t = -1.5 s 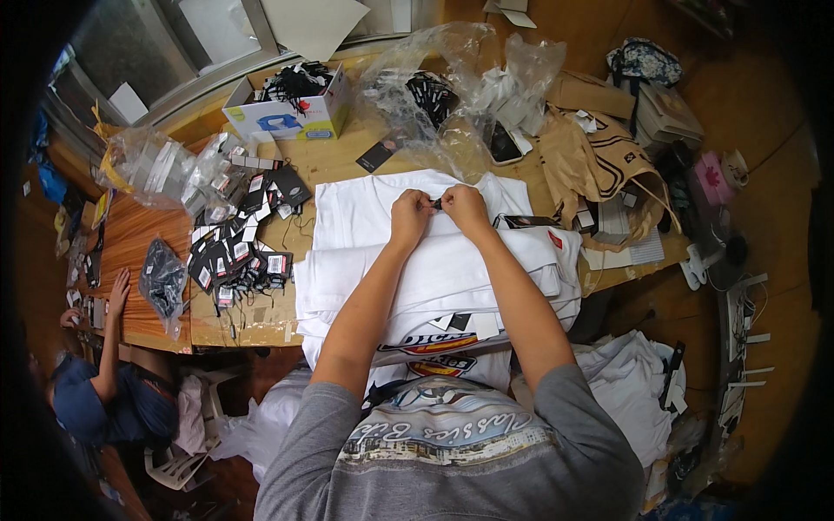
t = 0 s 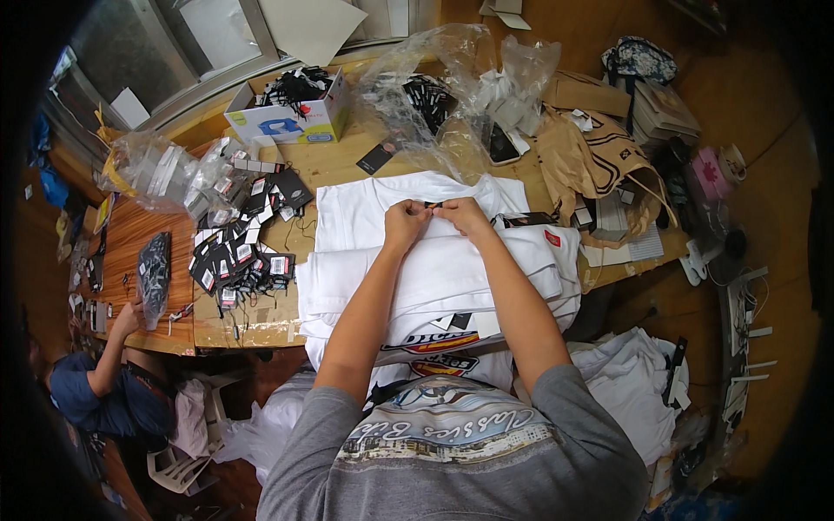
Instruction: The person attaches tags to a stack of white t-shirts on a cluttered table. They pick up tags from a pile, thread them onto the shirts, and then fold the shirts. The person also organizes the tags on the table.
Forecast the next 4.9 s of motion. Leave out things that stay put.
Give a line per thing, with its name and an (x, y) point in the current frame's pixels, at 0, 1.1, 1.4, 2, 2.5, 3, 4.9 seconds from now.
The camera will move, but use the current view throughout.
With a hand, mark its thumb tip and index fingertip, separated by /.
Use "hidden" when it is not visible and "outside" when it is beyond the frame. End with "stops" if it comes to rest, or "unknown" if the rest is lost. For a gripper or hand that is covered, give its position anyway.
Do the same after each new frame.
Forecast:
black hang tag with string: (526, 219) (535, 220) (537, 209) (494, 196) (493, 197) (493, 196) (497, 244)
left hand: (427, 210)/(422, 213) (424, 209)/(416, 214) (406, 217)/(403, 218) (443, 212)/(441, 211) (449, 221)/(439, 209) (445, 222)/(426, 208) (338, 316)/(352, 306)
right hand: (435, 211)/(438, 216) (465, 211)/(461, 207) (480, 228)/(479, 220) (464, 227)/(465, 218) (460, 231)/(461, 223) (461, 233)/(461, 225) (516, 189)/(505, 178)

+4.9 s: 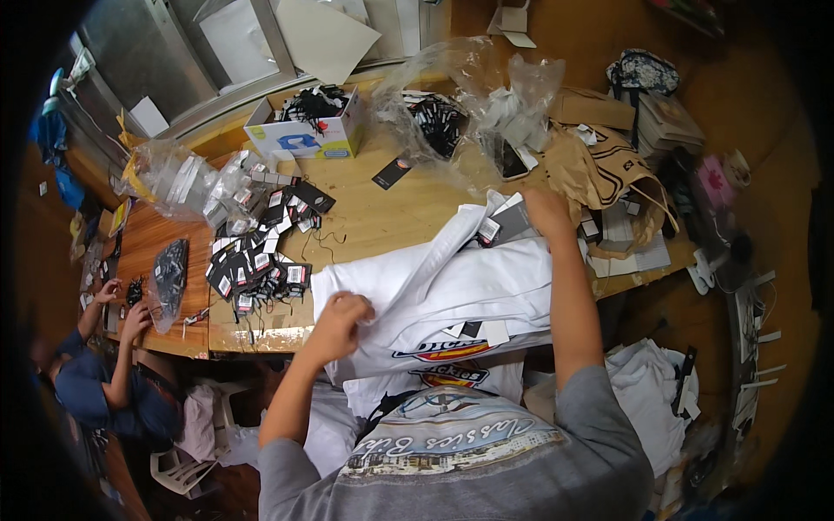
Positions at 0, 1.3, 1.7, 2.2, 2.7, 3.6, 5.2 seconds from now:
stack of white Dickies t-shirts: (440, 287) (442, 278) (455, 293) (460, 284) (455, 280) (450, 278) (587, 319)
left hand: (354, 321)/(367, 311) (318, 217)/(318, 211) (375, 272)/(373, 262) (358, 218)/(355, 219) (337, 226)/(330, 216) (324, 218)/(307, 195) outside
right hand: (526, 203)/(515, 192) (516, 211)/(525, 202) (539, 274)/(528, 244) (527, 244)/(521, 228) (559, 198)/(562, 183) (580, 199)/(585, 187) unknown

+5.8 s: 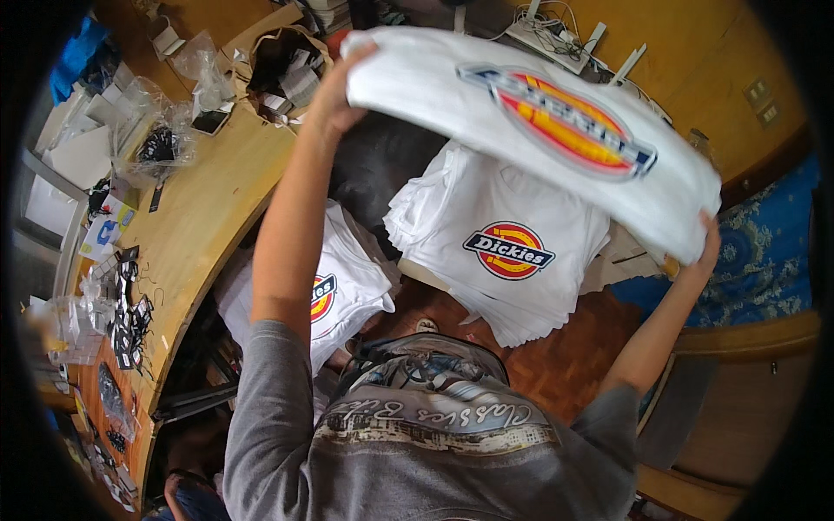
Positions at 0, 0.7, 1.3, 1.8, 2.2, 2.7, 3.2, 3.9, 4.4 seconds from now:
stack of white Dickies t-shirts: (534, 130) (397, 159) stops
stack of white Dickies t-shirts: (332, 287) (304, 294) (307, 302) (243, 313) stops
pile of black and white hang tags: (130, 313) (130, 313) (130, 313) (130, 313) (136, 332) (136, 304) (152, 299) (174, 251) (174, 251)
left hand: (372, 49)/(385, 54) (322, 334)/(318, 344) (278, 363)/(280, 372) (147, 334)/(144, 332) (131, 262)/(120, 268) (138, 254)/(135, 258) (135, 307)/(129, 308) (160, 323)/(152, 323) (188, 349)/(164, 355)
right hand: (697, 210)/(695, 192) (454, 238)/(450, 232) (392, 277)/(397, 264) (54, 284)/(49, 279) unknown

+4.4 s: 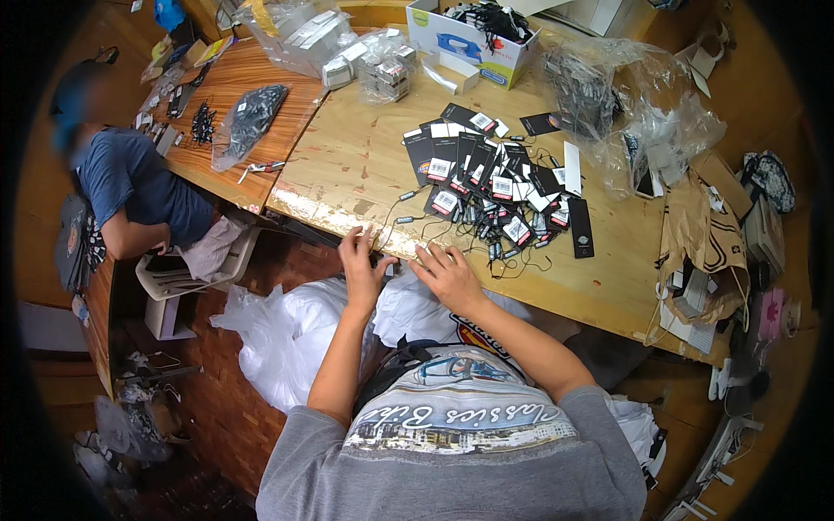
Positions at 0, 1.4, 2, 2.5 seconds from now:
small bunch of stringed hang tags: hidden (488, 112) (587, 233) (613, 248)
left hand: (391, 257)/(365, 229) (430, 223)/(425, 221) (488, 77)/(487, 71) (642, 126)/(644, 113)
right hand: (428, 278)/(422, 263) outside (607, 174)/(601, 163) (655, 166)/(645, 161)

